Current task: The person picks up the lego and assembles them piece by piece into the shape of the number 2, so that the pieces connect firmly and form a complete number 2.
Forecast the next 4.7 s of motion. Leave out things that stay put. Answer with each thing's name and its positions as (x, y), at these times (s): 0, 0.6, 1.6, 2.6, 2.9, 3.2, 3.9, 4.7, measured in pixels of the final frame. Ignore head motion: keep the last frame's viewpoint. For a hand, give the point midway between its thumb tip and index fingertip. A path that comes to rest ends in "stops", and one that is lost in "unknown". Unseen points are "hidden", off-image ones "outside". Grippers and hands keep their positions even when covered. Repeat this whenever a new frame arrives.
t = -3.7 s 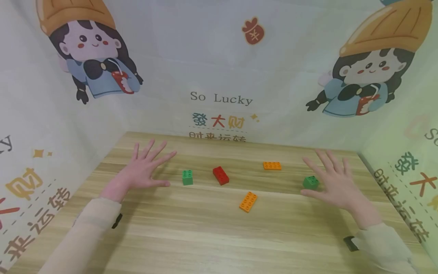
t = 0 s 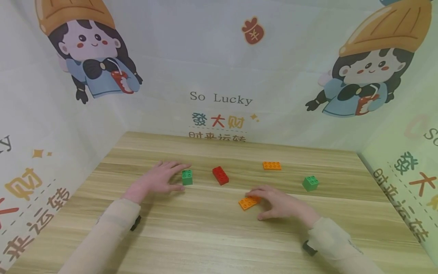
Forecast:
green square lego brick: (187, 177) (187, 177) (187, 177) (187, 177) (187, 178) (189, 179) (200, 181) (214, 189)

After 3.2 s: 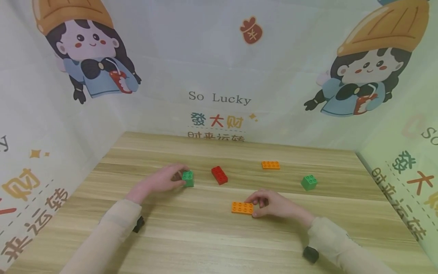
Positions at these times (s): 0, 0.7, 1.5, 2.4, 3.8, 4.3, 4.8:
green square lego brick: (188, 179) (199, 181) (213, 188) (226, 195) (234, 200) stops
left hand: (186, 175) (196, 176) (209, 183) (222, 189) (229, 195) stops

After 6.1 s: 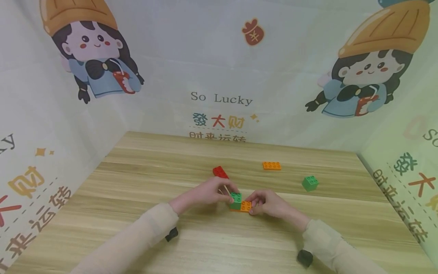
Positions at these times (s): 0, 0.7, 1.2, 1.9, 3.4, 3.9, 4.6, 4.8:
left hand: (230, 193) (230, 195) (230, 195) (230, 195) (230, 194) (230, 193) (222, 175) (219, 171)

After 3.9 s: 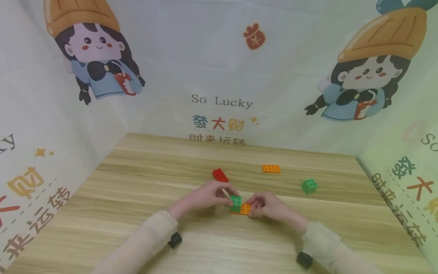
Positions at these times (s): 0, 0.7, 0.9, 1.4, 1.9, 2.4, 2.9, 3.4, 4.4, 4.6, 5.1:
left hand: (230, 196) (222, 177) (219, 173) (217, 169) (218, 172) (216, 174) (214, 173) (212, 172) (215, 174) (217, 175) (219, 176)

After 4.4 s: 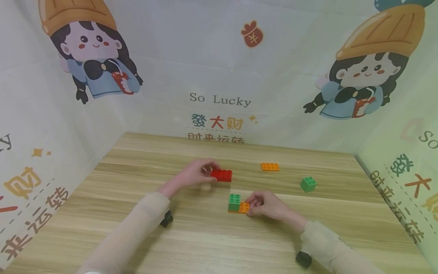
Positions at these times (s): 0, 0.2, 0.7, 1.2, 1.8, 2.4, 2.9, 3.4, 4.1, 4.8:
red rectangular lego brick: (222, 175) (224, 177) (226, 177) (230, 178) (235, 184) (238, 189) (239, 194) stops
left hand: (214, 172) (216, 174) (218, 175) (221, 175) (226, 180) (228, 185) (229, 189) stops

